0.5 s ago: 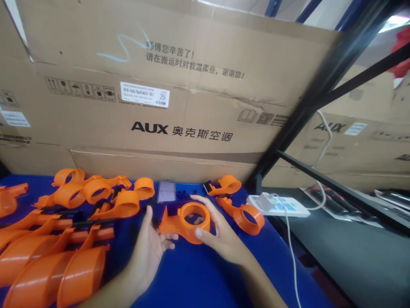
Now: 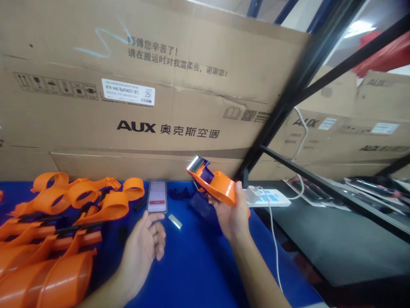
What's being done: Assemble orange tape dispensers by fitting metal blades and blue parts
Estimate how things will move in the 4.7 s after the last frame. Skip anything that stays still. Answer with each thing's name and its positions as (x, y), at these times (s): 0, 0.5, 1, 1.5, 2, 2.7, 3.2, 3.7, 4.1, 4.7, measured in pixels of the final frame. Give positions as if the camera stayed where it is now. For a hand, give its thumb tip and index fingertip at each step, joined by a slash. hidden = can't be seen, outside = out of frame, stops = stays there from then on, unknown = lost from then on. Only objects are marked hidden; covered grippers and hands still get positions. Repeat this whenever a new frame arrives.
orange tape dispenser: (215, 184) (190, 192) (164, 213) (163, 215) (151, 225) (101, 270) (89, 268) (67, 280) (61, 266) (61, 266)
orange tape dispenser body: (86, 192) (86, 192) (86, 192) (82, 188) (80, 172) (106, 187) (125, 195) (136, 206) (147, 209) (193, 219)
orange tape dispenser body: (50, 201) (50, 201) hidden hidden hidden (98, 209) hidden hidden hidden (162, 248)
left hand: (148, 210)/(162, 214) (183, 255)/(190, 238) (79, 193)/(70, 176) (82, 191)/(75, 180) (76, 173)/(68, 170) (100, 183)/(95, 181) (118, 195)/(114, 191) (132, 206)/(129, 200) (146, 214)/(139, 207) (185, 276)/(177, 242)
right hand: (237, 180)/(220, 178) (205, 185)/(195, 186) (180, 200)/(170, 203) (177, 203)/(169, 203) (168, 208)/(161, 210) (134, 240)/(104, 262) (115, 248)/(110, 258) (93, 261)/(93, 261) unknown

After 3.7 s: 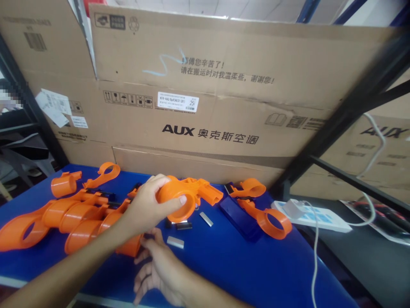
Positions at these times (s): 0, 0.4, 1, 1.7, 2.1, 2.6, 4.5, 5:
orange tape dispenser: (130, 242) (126, 231) stops
orange tape dispenser body: (181, 198) (189, 202) (229, 220) (228, 225) (243, 226) (228, 237) (174, 228) (177, 231)
orange tape dispenser body: hidden hidden (208, 234) (220, 230) (241, 219) stops
left hand: (183, 195)/(179, 191) (191, 205)/(185, 198) (224, 267)/(216, 236) (215, 235)/(215, 225) (226, 228)/(226, 224) (206, 218)/(203, 208) (176, 196)/(178, 213) (178, 198)/(182, 217)

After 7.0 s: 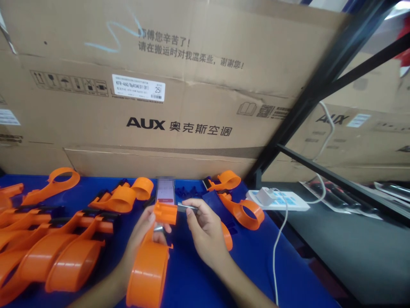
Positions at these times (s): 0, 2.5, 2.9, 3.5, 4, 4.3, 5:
orange tape dispenser body: hidden (136, 242) (150, 258) (162, 268) (157, 267) stops
black plastic roller piece: hidden (163, 232) (176, 210) (164, 221) (162, 217) stops
right hand: (188, 206)/(184, 204) (169, 239)/(161, 233) (182, 215)/(177, 204) (175, 229)/(167, 209) (222, 187)/(218, 181) (194, 205)/(188, 197) (197, 192)/(192, 199)

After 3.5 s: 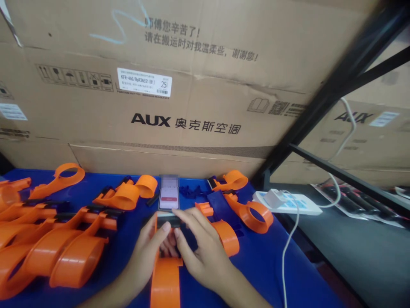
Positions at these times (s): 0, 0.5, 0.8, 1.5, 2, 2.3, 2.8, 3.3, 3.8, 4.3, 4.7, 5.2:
orange tape dispenser body: (165, 269) (160, 268) (161, 269) (162, 271) (161, 270) (163, 267) (167, 268) (166, 268) (169, 266) (168, 268) (168, 269) (157, 283)
black plastic roller piece: (168, 222) (166, 217) (167, 217) (168, 217) (166, 218) (164, 214) (163, 216) (161, 215) (161, 216) (161, 215) (162, 215) hidden
small blue clip: hidden hidden hidden (194, 201) (197, 198) (189, 207) (183, 217) (182, 219) (173, 215) (172, 215) (172, 216) hidden
left hand: (171, 221)/(172, 221) (168, 214)/(170, 226) (168, 214)/(170, 226) (169, 214)/(171, 226) (167, 214)/(169, 228) (166, 212)/(169, 223) (169, 216)/(172, 225) (166, 214)/(171, 215) (173, 219)/(169, 212) (172, 219)/(169, 213) (174, 222)/(169, 210) (179, 252)/(168, 204)
right hand: (180, 230)/(172, 209) (230, 187)/(225, 181) (199, 205)/(192, 197) (203, 192)/(196, 199) (202, 194)/(201, 192) (193, 212)/(195, 199) (187, 223)/(186, 203) (184, 221)/(175, 222) (183, 225)/(175, 207) (183, 227)/(175, 209) (182, 228)/(173, 209) (181, 225)/(175, 204)

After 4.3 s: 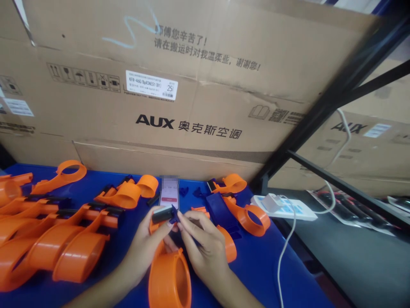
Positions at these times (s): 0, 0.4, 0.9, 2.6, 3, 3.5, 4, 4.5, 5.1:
orange tape dispenser body: (168, 266) (168, 267) (158, 281) (163, 261) (161, 261) (168, 260) (168, 252) (173, 235) (173, 232)
translucent blue cover: (220, 210) (220, 210) (220, 210) (218, 207) (217, 207) (215, 212) (184, 230) (185, 222) (183, 224)
left hand: (174, 218)/(170, 213) (176, 222)/(170, 210) (181, 250)/(168, 204) (164, 206)/(174, 218) (164, 205)/(176, 219) (156, 204)/(174, 211) (156, 205)/(172, 202) (159, 207)/(158, 189) (156, 215)/(157, 190)
right hand: (184, 227)/(177, 209) (183, 228)/(176, 209) (183, 224)/(177, 204) (223, 208)/(227, 210) (228, 203)/(227, 209) (222, 207)/(228, 216) (180, 243)/(185, 229) (186, 229)/(186, 213) (181, 238)/(184, 210)

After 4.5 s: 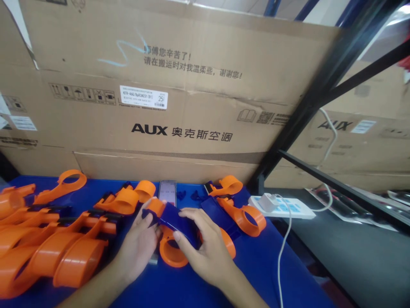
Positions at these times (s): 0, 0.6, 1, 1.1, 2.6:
orange tape dispenser body: (168, 238) (167, 234) (163, 217) (163, 217) (174, 241)
translucent blue cover: (177, 223) (176, 226) (172, 235) (171, 235) (172, 207)
right hand: (179, 230)/(179, 215) (175, 239)/(177, 212) (173, 245)/(172, 218) (174, 244)/(172, 217) (184, 214)/(169, 220)

